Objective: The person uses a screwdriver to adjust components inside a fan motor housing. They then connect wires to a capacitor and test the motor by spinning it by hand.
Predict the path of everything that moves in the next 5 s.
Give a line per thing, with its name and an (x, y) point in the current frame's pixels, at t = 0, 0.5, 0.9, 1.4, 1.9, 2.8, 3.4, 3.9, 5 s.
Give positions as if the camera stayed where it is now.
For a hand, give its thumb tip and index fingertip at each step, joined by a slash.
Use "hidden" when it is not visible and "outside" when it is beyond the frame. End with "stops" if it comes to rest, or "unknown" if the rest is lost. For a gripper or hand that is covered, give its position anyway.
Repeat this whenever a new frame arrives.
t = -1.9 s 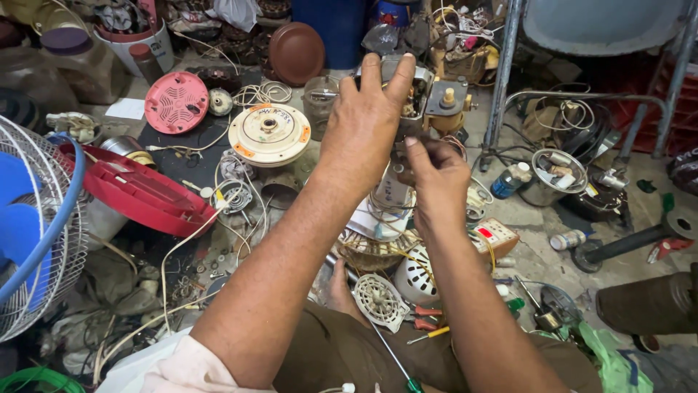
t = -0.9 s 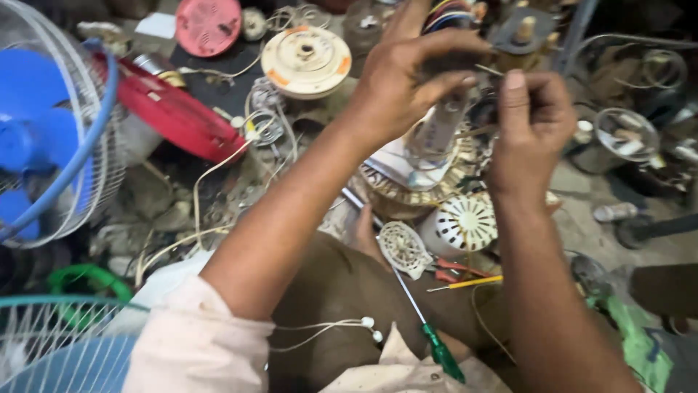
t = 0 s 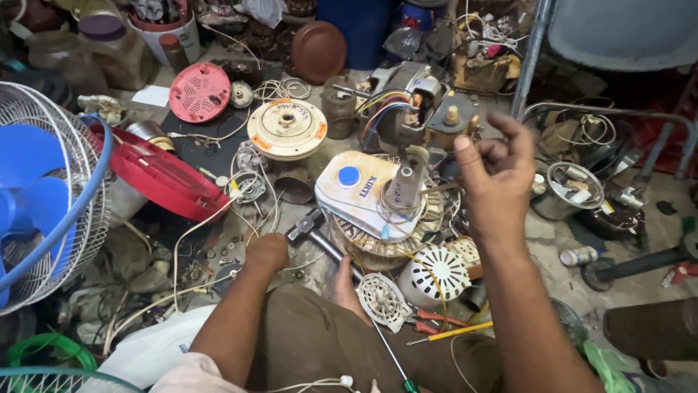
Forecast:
bare metal fan motor with gearbox: (420, 105) (374, 139) (384, 129) (390, 121) (386, 120) (388, 119) (389, 119) (389, 120) (394, 124)
yellow-shaft screwdriver with green handle: (469, 329) (469, 329) (482, 331) (585, 309) (485, 292) (466, 294) (469, 300) (466, 298) (503, 320)
left hand: (283, 254)/(280, 248) (376, 109)/(357, 110) (420, 95)/(401, 71) (417, 77)/(376, 82) (410, 68)/(370, 73) (409, 67)/(374, 83) (411, 68)/(375, 80) (410, 69)/(375, 82) (413, 72)/(384, 79)
right hand: (462, 143)/(486, 125) (531, 264)/(533, 274) (476, 324)/(467, 318) (531, 313)/(530, 291) (436, 333)/(440, 305) (432, 354)/(434, 307) (433, 355)/(436, 308) (433, 353)/(435, 306) (474, 364)/(451, 312)

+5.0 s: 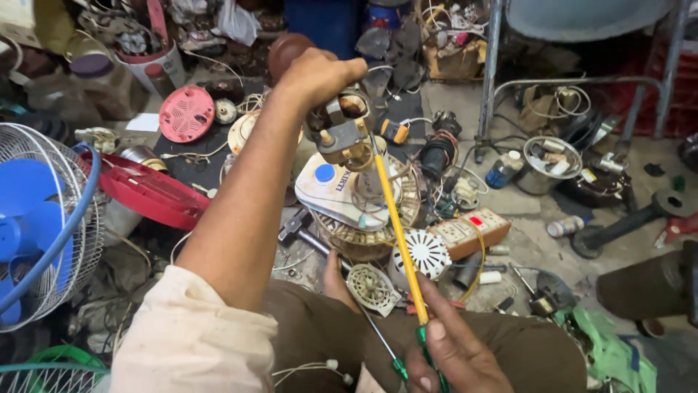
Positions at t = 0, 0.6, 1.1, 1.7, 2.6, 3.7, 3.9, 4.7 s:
bare metal fan motor with gearbox: (342, 118) (358, 116) (362, 113) (366, 113) (359, 112) (336, 102) stops
yellow-shaft screwdriver with green handle: (410, 273) (482, 258) (506, 231) (504, 231) (490, 235) (469, 215) (467, 212) (469, 223)
left hand: (359, 68)/(338, 79) (367, 56)/(347, 68) (364, 56)/(368, 72) (367, 63)/(369, 80) (364, 58)/(358, 76) (355, 50)/(349, 76) (355, 52)/(350, 80) (357, 51)/(355, 76)
right hand: (435, 331)/(417, 287) (533, 317)/(516, 296) (572, 284)/(540, 252) (577, 301)/(548, 267) (564, 289)/(539, 248) (533, 290)/(551, 272) (539, 300)/(546, 268) (525, 299)/(546, 282)

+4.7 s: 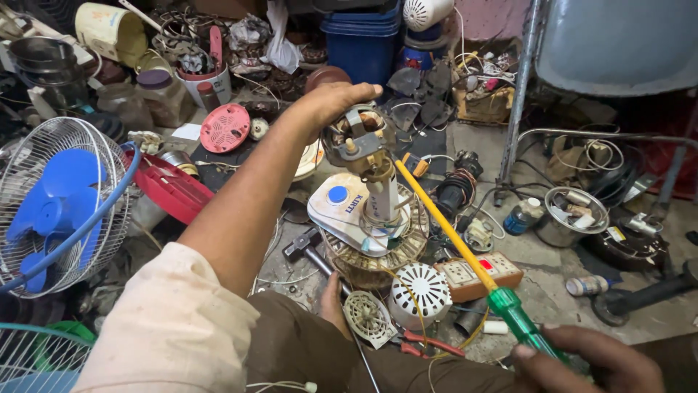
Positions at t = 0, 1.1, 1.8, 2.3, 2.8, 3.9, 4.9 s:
bare metal fan motor with gearbox: (358, 133) (362, 135) (385, 139) (388, 138) (388, 142) (378, 141) (366, 140)
yellow-shaft screwdriver with green handle: (474, 264) (486, 251) (511, 258) (534, 240) (523, 240) (502, 270) (487, 268)
left hand: (378, 87)/(375, 109) (380, 89)/(373, 111) (390, 92)/(380, 107) (394, 93)/(383, 104) (391, 92)/(382, 106) (386, 92)/(377, 110) (378, 91)/(369, 111)
right hand: (527, 354)/(551, 339) (547, 354)/(552, 327) (534, 330)/(540, 303) (560, 320)/(573, 285) (578, 342)/(584, 283) (550, 345)/(560, 304) (562, 363)/(613, 357)

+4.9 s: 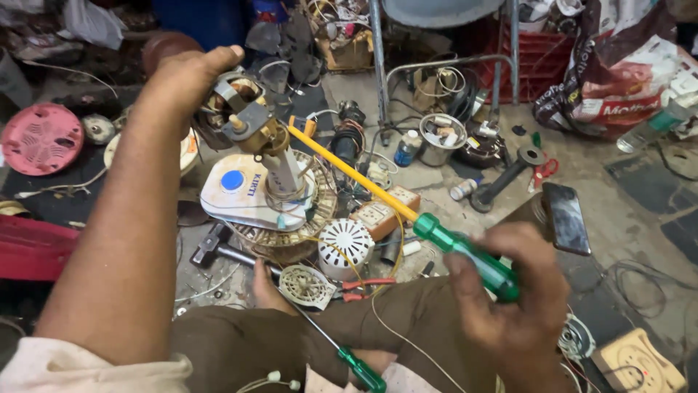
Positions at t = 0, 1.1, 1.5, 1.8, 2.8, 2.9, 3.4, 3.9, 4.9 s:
yellow-shaft screwdriver with green handle: (393, 203) (393, 200) (393, 195) (408, 191) (376, 160) (377, 158) (366, 158) (379, 244) (336, 289)
right hand: (464, 257)/(494, 238) (461, 244)/(473, 211) (467, 235)/(474, 205) (450, 231)/(444, 183) (378, 171)/(396, 169) (381, 169)/(397, 165) (368, 167)/(377, 164) (361, 183)/(356, 170) (278, 125)/(277, 135)

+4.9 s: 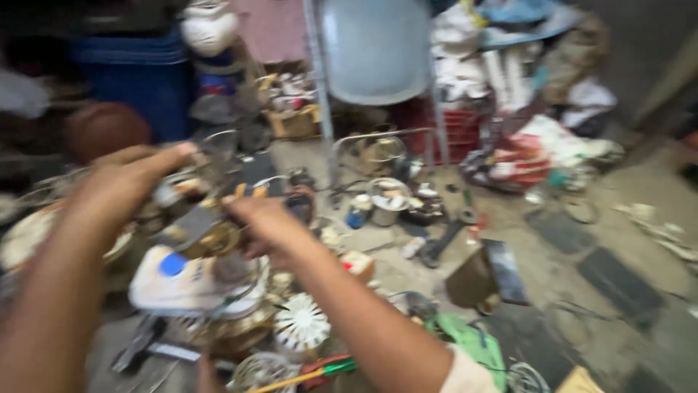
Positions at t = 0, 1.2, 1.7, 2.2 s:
bare metal fan motor with gearbox: (185, 207) (207, 201) (209, 198) (166, 217)
left hand: (186, 150)/(178, 162) (195, 141)/(198, 160) (197, 140)/(194, 161) (132, 171)/(111, 165)
right hand: (230, 205)/(229, 215) (242, 193)/(229, 198) (236, 190)/(227, 197) (316, 234)/(313, 228)

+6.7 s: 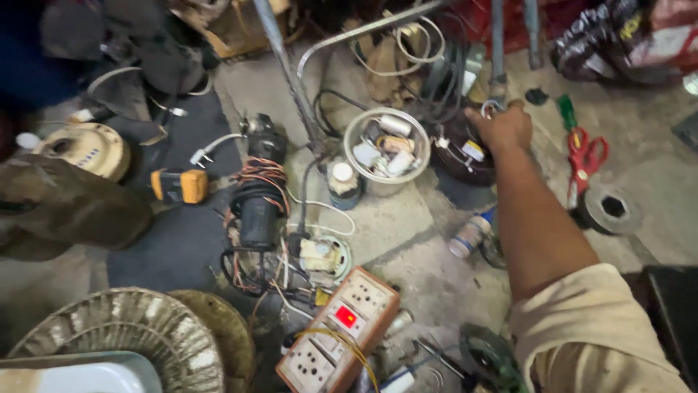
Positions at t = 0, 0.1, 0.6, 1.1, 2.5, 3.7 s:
dark brown ceiling fan motor with capacitor: (471, 150) (475, 144) (472, 183) (467, 320) outside outside
yellow test lead wires: (351, 347) (351, 347) (351, 347) (351, 347) (351, 347) outside
right hand: (470, 113)/(513, 107) (474, 123)/(510, 112) (469, 159)/(504, 146) (460, 342)/(489, 281) outside outside

